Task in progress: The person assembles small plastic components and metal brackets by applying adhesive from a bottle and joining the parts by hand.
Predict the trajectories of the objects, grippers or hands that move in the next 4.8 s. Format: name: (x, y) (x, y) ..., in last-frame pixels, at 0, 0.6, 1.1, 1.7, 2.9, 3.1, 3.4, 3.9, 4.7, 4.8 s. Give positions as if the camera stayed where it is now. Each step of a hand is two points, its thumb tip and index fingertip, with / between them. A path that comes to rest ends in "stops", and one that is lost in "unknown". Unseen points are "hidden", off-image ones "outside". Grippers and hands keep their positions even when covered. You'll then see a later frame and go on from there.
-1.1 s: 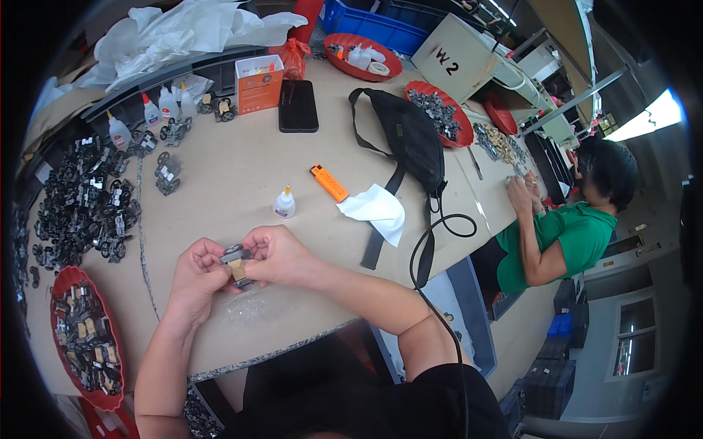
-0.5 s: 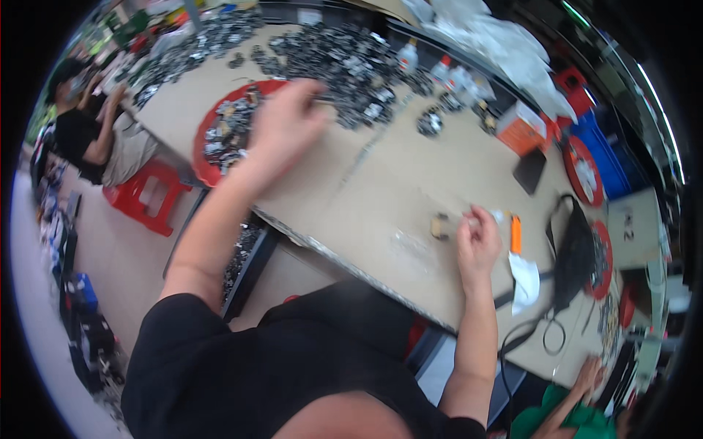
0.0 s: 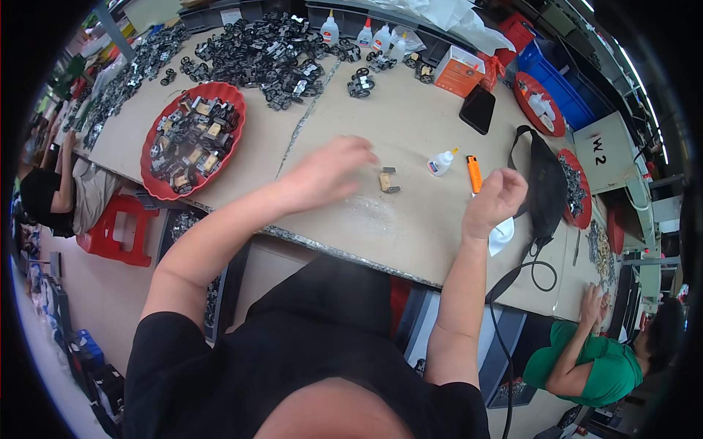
small tan and gray plastic component with metal brackets: (388, 180) (395, 154) (388, 158) (389, 170) (384, 164) stops
white glue bottle with yellow nozzle: (440, 164) (443, 159) (412, 154) (428, 146) (427, 155) stops
left hand: (353, 180)/(373, 161) (393, 150)/(397, 154) (384, 161)/(391, 158) (394, 188)/(401, 165) (385, 175)/(395, 155) (386, 176)/(395, 157) unknown
right hand: (492, 174)/(502, 169) (436, 168)/(447, 158) (411, 166)/(405, 153) (431, 165)/(426, 149) (437, 168)/(440, 163) (434, 170)/(439, 164) (430, 172)/(436, 164) (428, 173)/(435, 165) (424, 175)/(435, 166) unknown

